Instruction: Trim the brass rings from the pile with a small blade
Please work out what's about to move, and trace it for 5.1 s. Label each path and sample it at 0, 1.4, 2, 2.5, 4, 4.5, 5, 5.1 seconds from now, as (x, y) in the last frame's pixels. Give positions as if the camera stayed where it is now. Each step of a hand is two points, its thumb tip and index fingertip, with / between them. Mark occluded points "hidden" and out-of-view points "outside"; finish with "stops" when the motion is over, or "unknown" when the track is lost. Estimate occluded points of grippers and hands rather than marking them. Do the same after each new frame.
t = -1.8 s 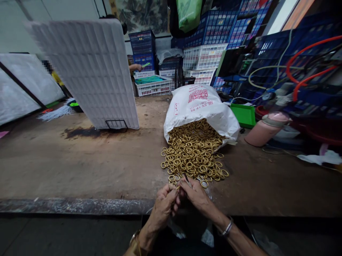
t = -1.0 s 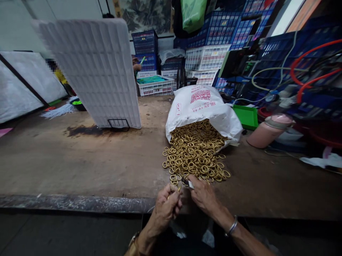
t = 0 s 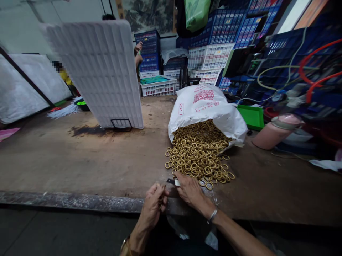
small knife with white-wrapped handle: (175, 183) (179, 187) (180, 187) (183, 186) (173, 181) (173, 180) (183, 177) (183, 177)
bunch of brass rings: hidden (167, 203) (168, 205) (169, 207) (158, 198) (159, 199) (166, 202) (166, 202)
left hand: (163, 185)/(166, 193) (168, 187)/(172, 196) (170, 189)/(175, 196) (172, 190)/(177, 196) (159, 183)/(161, 188) (161, 184)/(162, 190) (169, 185)/(170, 185) (169, 185)/(170, 186)
right hand: (181, 187)/(174, 178) (170, 185)/(172, 194) (172, 185)/(175, 193) (175, 183)/(178, 193) (179, 184)/(174, 176) (179, 183)/(174, 179) (172, 179)/(175, 184) (173, 180)/(175, 185)

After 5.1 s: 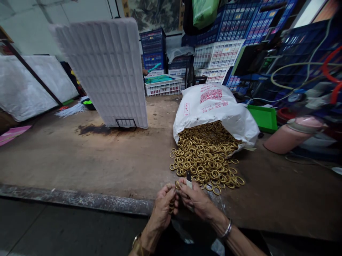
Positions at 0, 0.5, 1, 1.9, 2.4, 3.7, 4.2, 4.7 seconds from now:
small knife with white-wrapped handle: (189, 181) (187, 186) (188, 186) (187, 187) (190, 184) (191, 183) (188, 186) (188, 186)
bunch of brass rings: (172, 206) (173, 208) (174, 209) (174, 208) (174, 208) hidden (168, 199) (168, 203)
left hand: (175, 188)/(176, 189) (175, 188)/(172, 196) (177, 191)/(177, 196) (179, 190)/(179, 196) (179, 189)/(179, 194) (179, 189)/(178, 195) (170, 184)/(170, 187) (171, 187)/(171, 192)
right hand: (178, 184)/(181, 189) (179, 185)/(179, 188) (179, 183)/(183, 192) (180, 186)/(183, 194) (184, 183)/(186, 191) (196, 187)/(189, 184) (189, 187)/(187, 183) (194, 188)/(190, 186)

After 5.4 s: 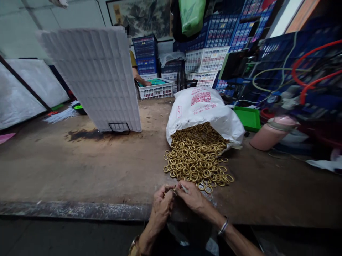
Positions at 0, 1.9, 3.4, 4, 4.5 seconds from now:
small knife with white-wrapped handle: (184, 188) hidden (208, 201) (206, 202) (194, 211)
brass ring: (175, 190) hidden (205, 213) (201, 211) hidden
right hand: (176, 189)/(178, 194) (182, 198)/(184, 204) (199, 203)/(202, 212) (197, 202)/(199, 212) (203, 220)/(194, 214)

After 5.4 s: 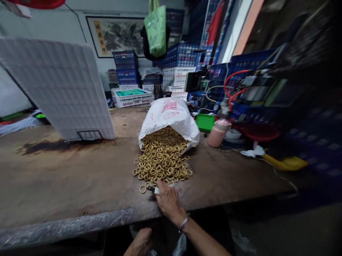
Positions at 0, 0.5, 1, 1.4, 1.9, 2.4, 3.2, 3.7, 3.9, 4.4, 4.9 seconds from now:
small knife with white-wrapped handle: (154, 190) (154, 190) (168, 190) (169, 190) (166, 192) (163, 192) (159, 198) (148, 186) (147, 184) (149, 191) (155, 190)
brass ring: hidden hidden (157, 194) (159, 200) (155, 197) (154, 196) (151, 202) (139, 208) (137, 211) hidden hidden
brass ring: hidden hidden hidden (148, 185) (148, 185) (148, 185) (148, 185) (146, 189) (145, 191) (143, 195) (145, 197)
right hand: (161, 194)/(157, 185) (162, 195)/(157, 186) (163, 191)/(159, 189) (161, 197)/(159, 197) (155, 194)/(157, 200) (155, 195)/(156, 203) (165, 205)/(159, 200) (153, 189)/(150, 185) (152, 187)/(150, 182) (154, 196)/(148, 192) (147, 191)/(149, 200)

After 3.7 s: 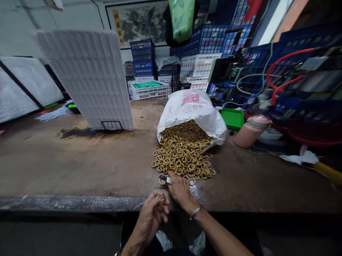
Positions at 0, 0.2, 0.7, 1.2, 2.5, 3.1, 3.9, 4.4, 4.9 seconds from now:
small knife with white-wrapped handle: (167, 179) (166, 177) (169, 185) (177, 185) (182, 185) (177, 188) (180, 188) (173, 191) (162, 182)
bunch of brass rings: hidden hidden hidden hidden hidden (157, 206) hidden hidden (147, 208)
brass ring: (166, 182) (166, 184) (164, 188) (167, 190) (161, 191) hidden hidden hidden hidden
brass ring: hidden hidden hidden hidden (171, 187) (171, 190) (168, 192) (164, 195) hidden
left hand: (161, 195)/(163, 196) (158, 194)/(160, 197) (163, 185)/(163, 186) (168, 190)/(169, 197) (159, 191)/(161, 197) (160, 190)/(162, 194) (165, 191)/(167, 201) (167, 196)/(166, 205) (149, 194)/(151, 193)
right hand: (172, 183)/(169, 179) (171, 180)/(169, 176) (174, 190)/(168, 185) (168, 184)/(170, 194) (186, 190)/(180, 185) (176, 189)/(175, 189) (173, 186)/(175, 194) (180, 199)/(174, 194) (166, 185)/(164, 182)

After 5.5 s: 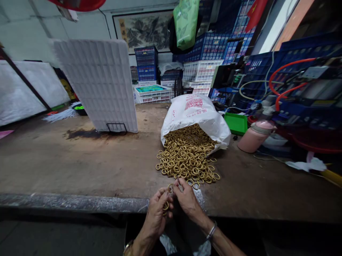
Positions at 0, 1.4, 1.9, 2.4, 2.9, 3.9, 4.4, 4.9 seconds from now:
small knife with white-wrapped handle: (180, 187) (183, 189) (197, 185) (190, 189) (186, 190) (183, 193) stops
brass ring: (172, 188) (174, 195) hidden hidden hidden hidden hidden hidden
brass ring: hidden hidden hidden (182, 194) (176, 194) (174, 195) stops
left hand: (168, 191)/(169, 191) (172, 195)/(173, 201) (170, 193)/(173, 196) (180, 198)/(179, 194) (177, 195)/(175, 201) (171, 191)/(173, 196) (173, 199)/(176, 199) (172, 195)/(174, 206)
right hand: (173, 185)/(175, 188) (190, 195)/(184, 190) (200, 187)/(198, 185) (186, 191)/(186, 191) (176, 190)/(178, 196) (175, 190)/(178, 200) (175, 191)/(177, 201) (174, 190)/(175, 203)

